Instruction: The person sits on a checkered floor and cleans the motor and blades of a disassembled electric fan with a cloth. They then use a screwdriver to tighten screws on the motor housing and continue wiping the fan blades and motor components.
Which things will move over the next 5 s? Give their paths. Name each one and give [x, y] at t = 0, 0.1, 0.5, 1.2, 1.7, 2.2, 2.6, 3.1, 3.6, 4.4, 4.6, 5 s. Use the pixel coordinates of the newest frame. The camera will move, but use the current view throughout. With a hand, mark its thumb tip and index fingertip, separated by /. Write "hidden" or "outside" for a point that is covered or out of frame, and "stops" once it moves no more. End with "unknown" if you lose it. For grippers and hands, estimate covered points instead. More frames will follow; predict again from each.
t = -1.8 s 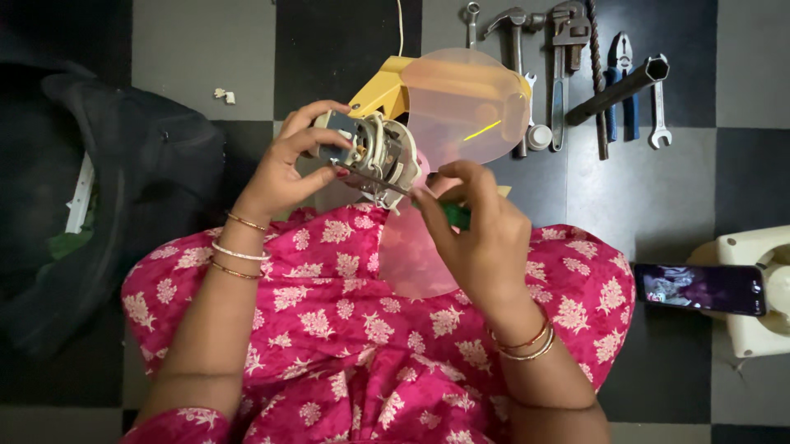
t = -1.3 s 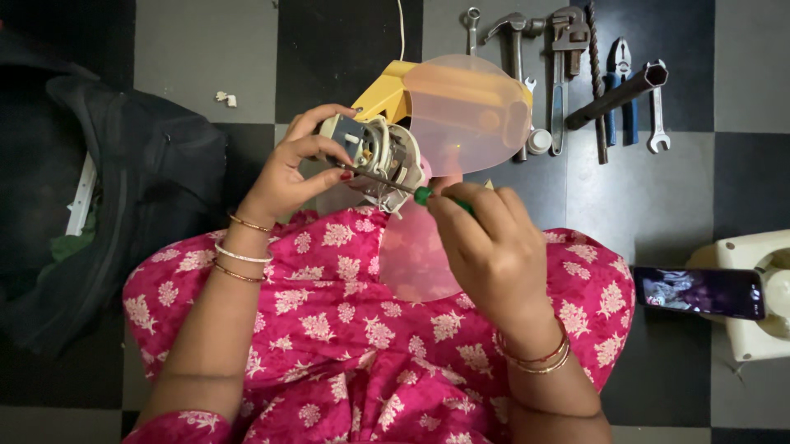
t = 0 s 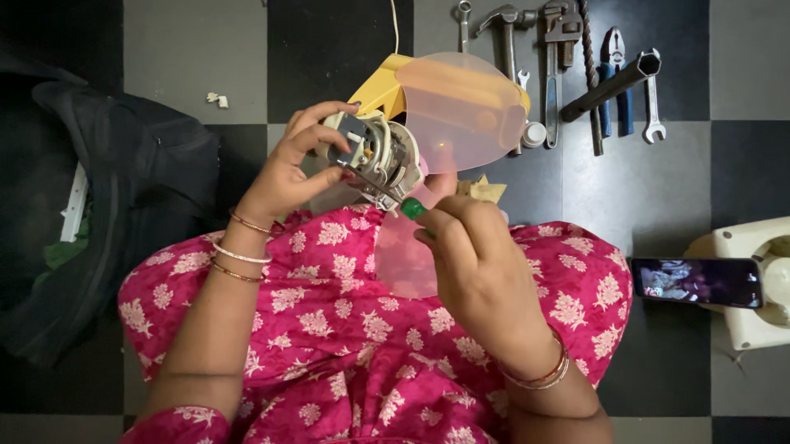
green-handled screwdriver: [409, 206] [405, 204] [412, 197] [408, 199] [419, 191] [407, 204] [413, 198] [402, 216] [414, 197] [421, 194] [416, 193] [424, 192]
left hand: [341, 173]/[342, 148] [343, 172]/[340, 146] [343, 170]/[340, 145] [342, 165]/[341, 121] [346, 168]/[349, 130] [341, 168]/[356, 120] [345, 171]/[358, 119] [345, 174]/[355, 121] [347, 173]/[359, 119] [351, 176]/[360, 107] [344, 172]/[350, 98] [347, 167]/[353, 94]
right hand: [422, 235]/[431, 214] [413, 232]/[424, 214] [424, 226]/[447, 206] [432, 229]/[439, 208] [433, 209]/[455, 198] [421, 224]/[435, 209] [433, 225]/[444, 209] [411, 227]/[426, 221] [439, 212]/[439, 193] [441, 215]/[446, 204] [449, 204]/[442, 188] [433, 208]/[453, 194]

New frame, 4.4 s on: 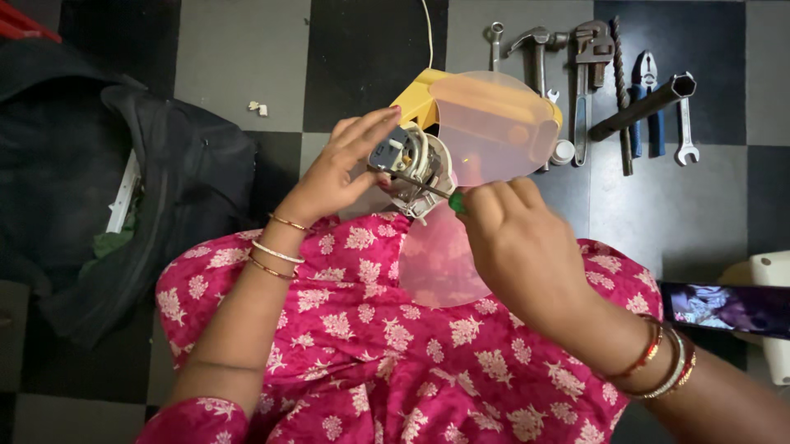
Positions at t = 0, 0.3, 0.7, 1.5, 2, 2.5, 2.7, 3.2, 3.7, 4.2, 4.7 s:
green-handled screwdriver: [452, 199] [448, 197] [454, 199] [461, 204] [465, 200] [465, 201] [466, 210] [467, 198] [459, 210] [462, 201] [465, 199]
left hand: [381, 181]/[396, 113] [375, 176]/[387, 105] [378, 171]/[390, 101] [376, 167]/[390, 111] [379, 167]/[392, 109] [377, 165]/[392, 112] [380, 165]/[395, 111] [380, 166]/[397, 114] [379, 164]/[399, 114] [389, 166]/[399, 109] [388, 168]/[399, 112]
right hand: [471, 219]/[476, 209] [480, 210]/[474, 193] [462, 214]/[483, 201] [458, 214]/[474, 205] [466, 214]/[482, 201] [453, 210]/[475, 189] [461, 201]/[470, 205] [476, 198]/[485, 186] [464, 204]/[469, 225] [475, 222]/[471, 198] [479, 213]/[481, 188]

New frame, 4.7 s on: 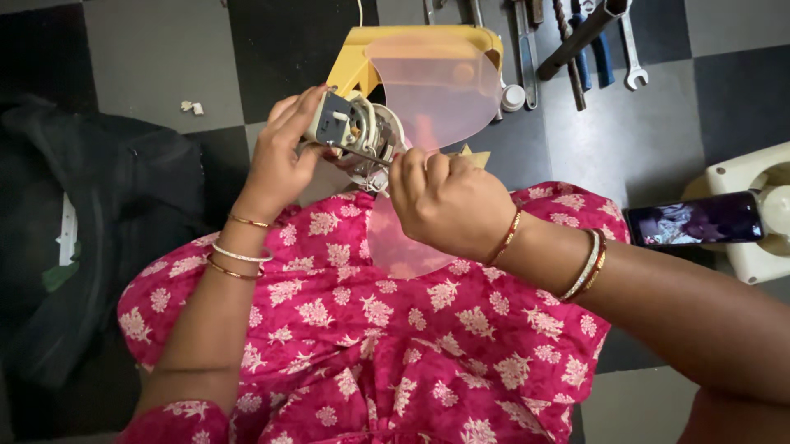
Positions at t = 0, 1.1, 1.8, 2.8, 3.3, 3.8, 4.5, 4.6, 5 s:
green-handled screwdriver: [393, 165] [563, 132] [530, 110] [518, 111] stops
yellowish cloth: [470, 158] [470, 158] [470, 158] [462, 162] [452, 154] [456, 165] [428, 181] [392, 192] [403, 220]
left hand: [328, 148]/[325, 87] [351, 162]/[341, 103] [354, 195]/[353, 170] [348, 181]/[326, 148] [343, 170]/[332, 146] [337, 166]/[336, 156] [358, 198]/[357, 191] [356, 209]/[355, 201] [353, 237]/[353, 220]
right hand: [421, 180]/[418, 153] [545, 137]/[547, 132] [539, 116]/[539, 112] [462, 158]/[482, 152] [445, 163]/[451, 155] [459, 149]/[450, 149] [391, 200]/[396, 185] [367, 220]/[369, 211] [407, 239]/[384, 223]

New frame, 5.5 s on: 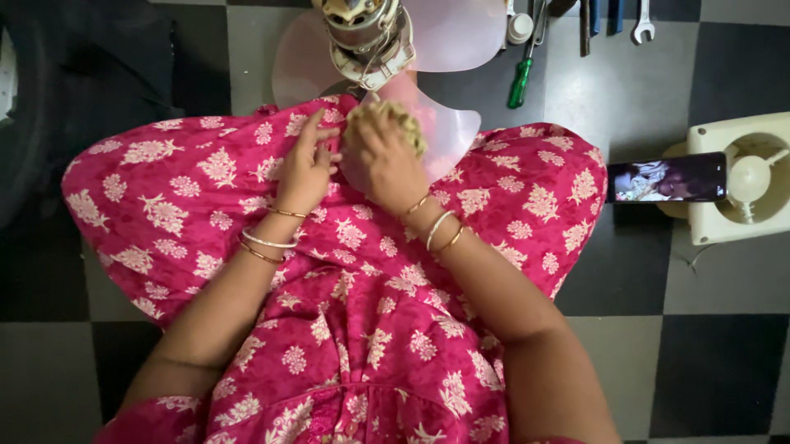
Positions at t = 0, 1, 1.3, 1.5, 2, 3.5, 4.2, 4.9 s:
yellowish cloth: [385, 127] [405, 145] [449, 47] outside outside [490, 9] [501, 10] [458, 45]
disassembled fan with pink blades and yellow base: [389, 52] [392, 48] [395, 40] [397, 41] [396, 46] [399, 41] stops
left hand: [328, 145]/[323, 106] [382, 186]/[360, 116] [397, 186]/[392, 137] [404, 188]/[393, 144] [406, 191]/[394, 146] [409, 186]/[398, 142] stops
right hand: [370, 164]/[363, 139] [399, 180]/[376, 154] [446, 81]/[439, 51] [426, 27]/outside outside [473, 22]/outside [474, 14]/outside [455, 58]/[459, 44]

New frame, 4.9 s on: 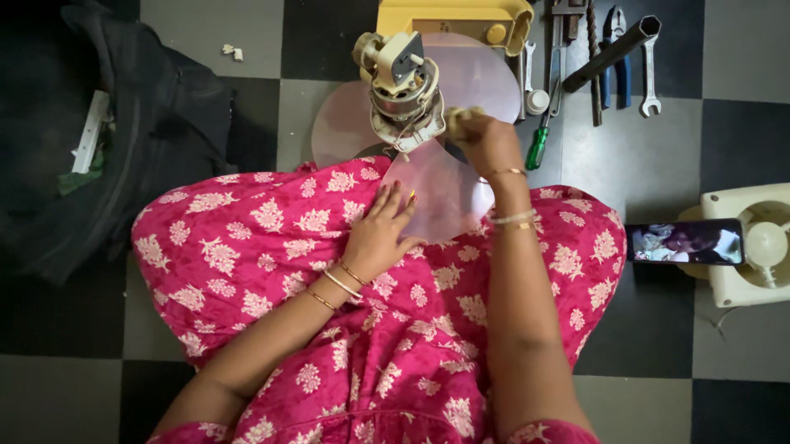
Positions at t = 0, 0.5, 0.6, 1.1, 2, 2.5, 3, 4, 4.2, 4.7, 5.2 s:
yellowish cloth: [464, 122] [443, 129] [429, 136] [471, 76] [403, 142] [426, 152] [396, 146] [420, 175] [421, 211] [448, 109] [432, 139]
disassembled fan with pink blades and yellow base: [416, 115] [418, 114] [415, 116] [418, 113] [419, 113] [420, 115] [419, 108] [420, 115] [417, 112] [424, 107] [428, 98]
left hand: [419, 240]/[414, 198] [420, 244]/[410, 196] [420, 244]/[409, 199] [419, 256]/[413, 198] [418, 248]/[408, 201] [419, 249]/[413, 199] [418, 234]/[407, 221] [408, 244]/[372, 163] [391, 224]/[360, 154] [394, 162]/[388, 145] [392, 156]/[390, 138]
right hand: [461, 128]/[465, 116] [417, 156]/[422, 131] [413, 166]/[411, 148] [463, 106]/[456, 83] [407, 169]/[398, 160] [422, 172]/[417, 166] [365, 158]/[370, 147] [393, 215]/[388, 185] [404, 248]/[396, 237] [447, 110]/[455, 78] [428, 138]/[436, 126]

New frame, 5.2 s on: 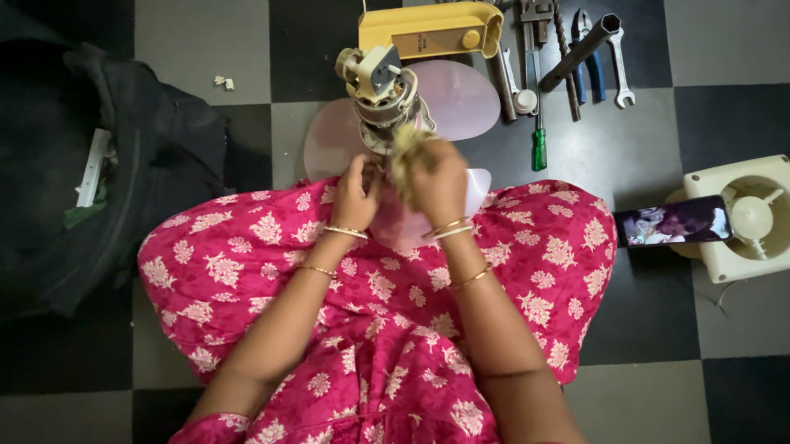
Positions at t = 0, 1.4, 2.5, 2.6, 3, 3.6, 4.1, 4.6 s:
yellowish cloth: [410, 154] [421, 192] [374, 214] [368, 213] [389, 206] [377, 210] [363, 200] [351, 214]
left hand: [377, 175]/[373, 159] [380, 203]/[384, 175] [344, 169]/[353, 169] [339, 175]/[349, 176] [367, 193]/[379, 181] [342, 190]/[359, 186] [329, 185]/[347, 183] [330, 199]/[346, 199]
right hand: [407, 154]/[413, 142] [422, 181]/[421, 177] [380, 215]/[378, 196] [369, 226]/[369, 195] [391, 216]/[391, 198] [390, 228]/[379, 217] [373, 205]/[356, 190] [360, 241]/[338, 214]

